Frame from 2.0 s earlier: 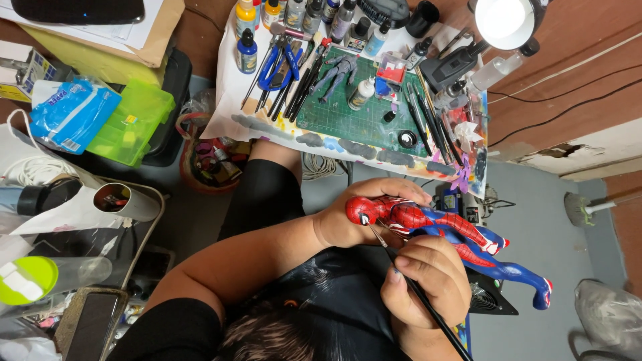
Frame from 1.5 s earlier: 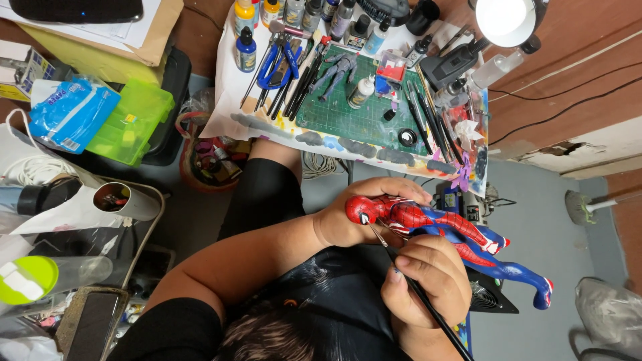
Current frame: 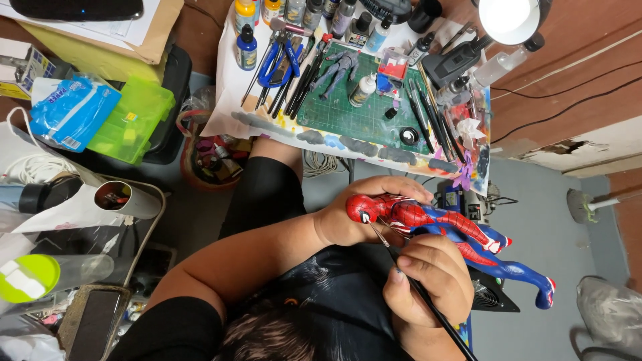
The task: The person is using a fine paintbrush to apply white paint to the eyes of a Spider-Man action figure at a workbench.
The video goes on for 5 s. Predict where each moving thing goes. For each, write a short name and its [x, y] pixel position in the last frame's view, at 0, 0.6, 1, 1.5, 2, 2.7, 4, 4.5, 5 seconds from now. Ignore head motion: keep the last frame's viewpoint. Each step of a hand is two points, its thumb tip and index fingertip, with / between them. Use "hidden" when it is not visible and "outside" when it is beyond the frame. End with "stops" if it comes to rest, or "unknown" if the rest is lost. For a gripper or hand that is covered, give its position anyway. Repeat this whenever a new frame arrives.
red and blue Spider-Man action figure: [443, 225] [443, 225] [443, 225] [443, 225] [442, 224] [443, 224] [360, 210] [360, 207] [360, 204]
fine black-handled paintbrush: [423, 294] [424, 293] [424, 293] [424, 293] [424, 292] [424, 292] [457, 150] [452, 149] [469, 146]
left hand: [403, 243]/[417, 200] [404, 243]/[415, 200] [404, 243]/[416, 199] [404, 243]/[416, 199] [404, 241]/[416, 199] [403, 242]/[413, 197] [330, 216]/[335, 178] [332, 214]/[335, 177] [335, 212]/[338, 174]
right hand: [396, 265]/[406, 263] [396, 264]/[406, 264] [397, 267]/[407, 264] [396, 263]/[407, 263] [394, 265]/[404, 261] [396, 265]/[406, 261] [440, 145]/[440, 139] [432, 144]/[433, 137] [452, 141]/[452, 138]

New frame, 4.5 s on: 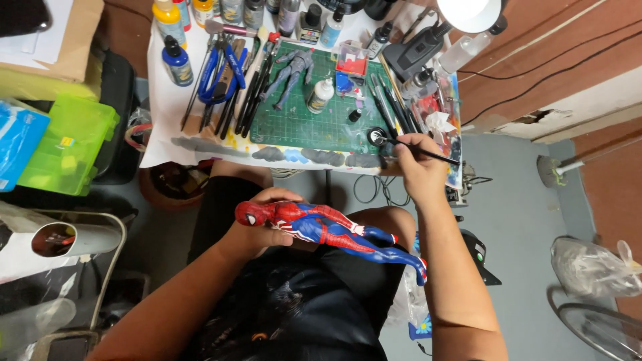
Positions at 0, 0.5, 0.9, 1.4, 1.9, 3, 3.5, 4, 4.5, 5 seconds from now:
red and blue Spider-Man action figure: [326, 230] [326, 226] [325, 228] [325, 229] [354, 220] [392, 242] stops
fine black-handled paintbrush: [419, 150] [437, 145] [421, 147] [420, 148] [514, 267] [373, 328] stops
left hand: [295, 242]/[296, 198] [298, 240]/[299, 194] [298, 240]/[299, 196] [298, 240]/[299, 195] [325, 241]/[327, 195] [356, 263]/[364, 217] stops
right hand: [398, 147]/[398, 139] [419, 141]/[418, 138] [401, 143]/[401, 136] [399, 145]/[398, 138] [489, 266]/[495, 251] [352, 313]/[364, 304] [351, 310]/[361, 303] stops

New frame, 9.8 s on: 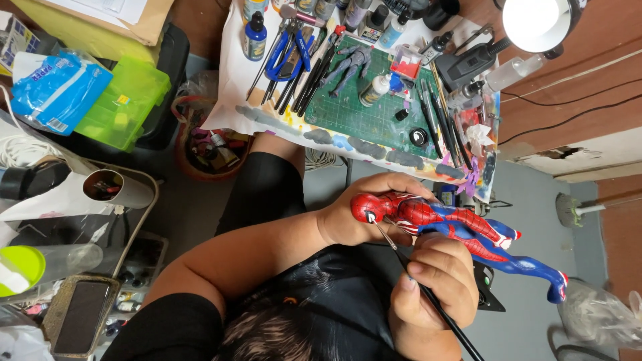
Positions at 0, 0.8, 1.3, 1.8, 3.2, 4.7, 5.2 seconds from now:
red and blue Spider-Man action figure: [449, 224] [450, 219] [452, 216] [451, 218] [452, 219] [451, 219] [436, 206]
fine black-handled paintbrush: [427, 292] [442, 290] [439, 283] [431, 286] [430, 285] [432, 285] [462, 299]
left hand: [411, 241]/[424, 198] [406, 230]/[416, 185] [406, 222]/[414, 176] [407, 228]/[417, 183] [408, 227]/[417, 184] [409, 226]/[419, 183] [399, 206]/[405, 162]
right hand: [408, 272]/[415, 270] [416, 267]/[420, 264] [416, 259]/[421, 254] [405, 254]/[412, 250] [402, 254]/[411, 250] [405, 253]/[411, 249] [447, 288]/[454, 283]

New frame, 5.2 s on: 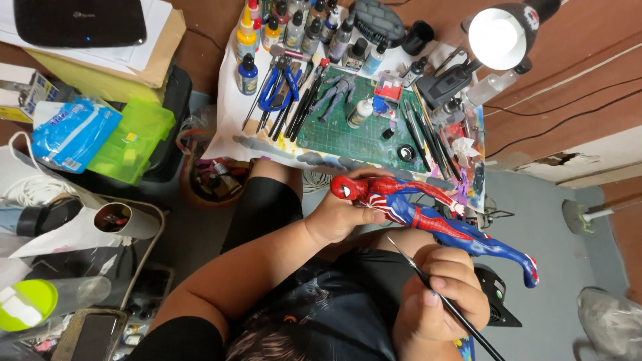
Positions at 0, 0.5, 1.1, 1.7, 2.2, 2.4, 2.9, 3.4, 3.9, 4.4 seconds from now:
red and blue Spider-Man action figure: [419, 216] [424, 220] [434, 225] [433, 226] [433, 226] [432, 227] [424, 223] [397, 208] [400, 205] [393, 205]
fine black-handled paintbrush: [444, 300] [436, 296] [417, 282] [414, 283] [413, 284] [413, 284] [439, 296] [546, 319] [482, 310] [434, 278]
left hand: [385, 218]/[389, 177] [389, 224]/[393, 182] [396, 239]/[402, 193] [394, 242]/[403, 195] [393, 241]/[402, 196] [394, 240]/[402, 195] [387, 231]/[394, 190] [369, 209]/[382, 171] [391, 194]/[405, 161] [391, 187]/[397, 157]
right hand: [430, 290]/[437, 286] [416, 276]/[420, 269] [392, 256]/[399, 251] [388, 256]/[395, 252] [387, 256]/[394, 252] [388, 256]/[394, 252] [418, 280]/[423, 274] [549, 333]/[554, 327] [481, 271]/[489, 257] [409, 255]/[429, 253]

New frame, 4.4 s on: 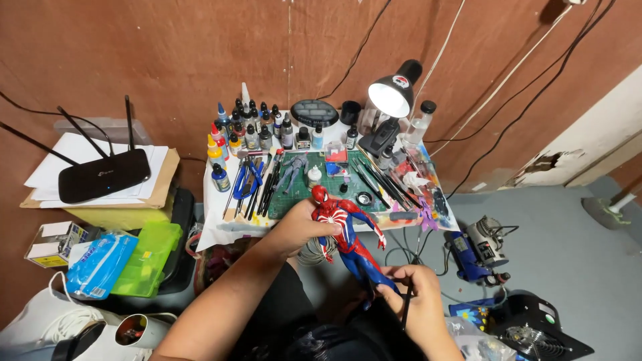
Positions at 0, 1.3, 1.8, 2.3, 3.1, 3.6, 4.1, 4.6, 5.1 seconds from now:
red and blue Spider-Man action figure: [350, 246] [370, 225] [368, 230] [373, 231] [350, 240] [343, 244] [319, 214] [322, 252] [323, 255]
fine black-handled paintbrush: [407, 301] [416, 288] [413, 288] [418, 295] [397, 298] [391, 306] [408, 207] [397, 204] [395, 202]
right hand: [379, 286]/[396, 279] [388, 270]/[403, 269] [387, 273]/[403, 272] [390, 277]/[406, 275] [370, 283]/[383, 282] [365, 287]/[376, 283] [395, 200]/[390, 196] [385, 199]/[383, 195] [381, 198]/[378, 195]

